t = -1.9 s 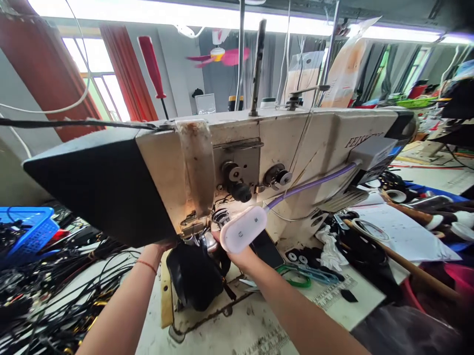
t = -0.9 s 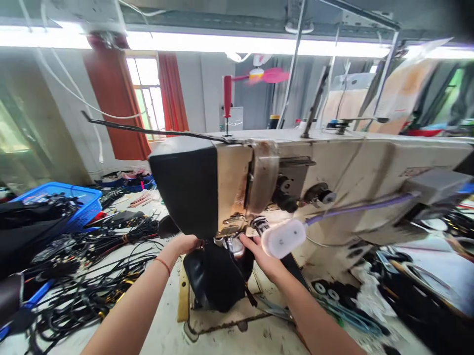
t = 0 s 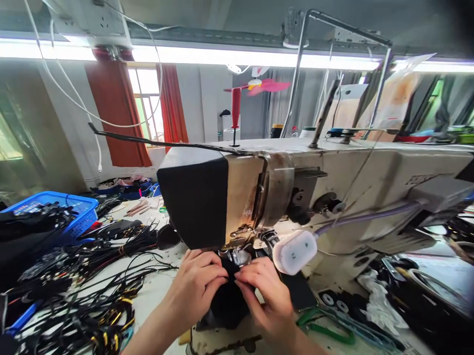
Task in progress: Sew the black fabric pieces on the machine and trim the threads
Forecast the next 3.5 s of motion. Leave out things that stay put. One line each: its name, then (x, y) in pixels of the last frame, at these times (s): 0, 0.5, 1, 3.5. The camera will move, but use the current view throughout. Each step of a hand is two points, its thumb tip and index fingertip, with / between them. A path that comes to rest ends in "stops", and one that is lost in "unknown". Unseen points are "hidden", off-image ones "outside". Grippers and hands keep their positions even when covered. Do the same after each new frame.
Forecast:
black fabric piece with buckle strap: (226, 301) (231, 292) stops
left hand: (221, 275)/(228, 279) (216, 263)/(223, 261) (220, 266)/(221, 267) (223, 259)/(222, 257)
right hand: (244, 282)/(238, 278) (246, 273)/(236, 264) (244, 282)/(238, 282) unknown

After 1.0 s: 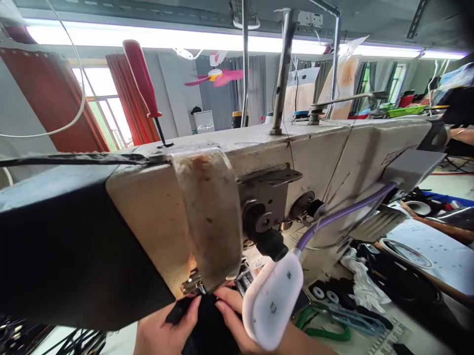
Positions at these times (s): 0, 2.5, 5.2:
left hand: (195, 300)/(196, 300) (198, 289)/(199, 282) unknown

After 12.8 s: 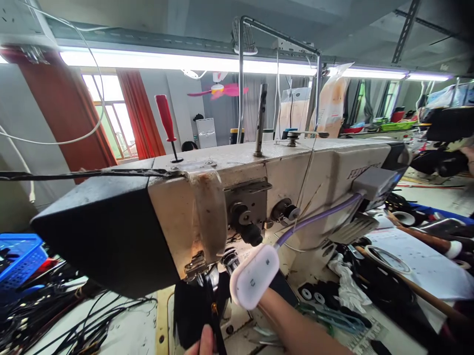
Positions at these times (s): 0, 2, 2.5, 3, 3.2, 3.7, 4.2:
scissors with green and yellow handles: hidden (293, 349) outside outside outside outside outside

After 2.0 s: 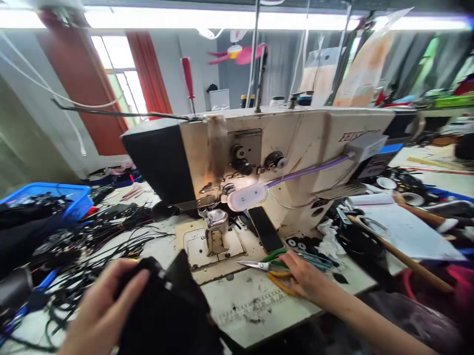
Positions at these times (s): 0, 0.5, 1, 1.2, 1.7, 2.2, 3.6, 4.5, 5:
scissors with green and yellow handles: (273, 269) (250, 330) outside outside outside outside outside (234, 302) (261, 305)
right hand: (298, 280)/(276, 265) outside/(264, 344) outside outside outside outside outside (206, 327)/(227, 311) (265, 332)/(273, 302)

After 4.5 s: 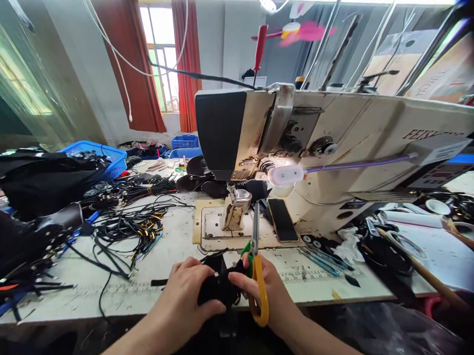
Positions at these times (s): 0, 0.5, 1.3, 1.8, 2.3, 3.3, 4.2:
black fabric piece with buckle strap: (218, 296) (227, 307) (228, 309) (235, 308) (240, 306) (226, 305) (226, 304)
scissors with green and yellow handles: (255, 262) (275, 275) (269, 264) (276, 285) (276, 269) (276, 269) (280, 285)
left hand: (220, 305)/(215, 283) (225, 280)/(221, 277) (229, 286)/(226, 281) (231, 295)/(227, 283) (234, 291)/(236, 284) (238, 279)/(228, 278) (242, 290)/(237, 285)
right hand: (230, 272)/(245, 269) (276, 295)/(286, 275) (274, 271)/(282, 260) (273, 306)/(290, 290) (263, 295)/(267, 281) (282, 264)/(283, 263) (288, 282)/(288, 283)

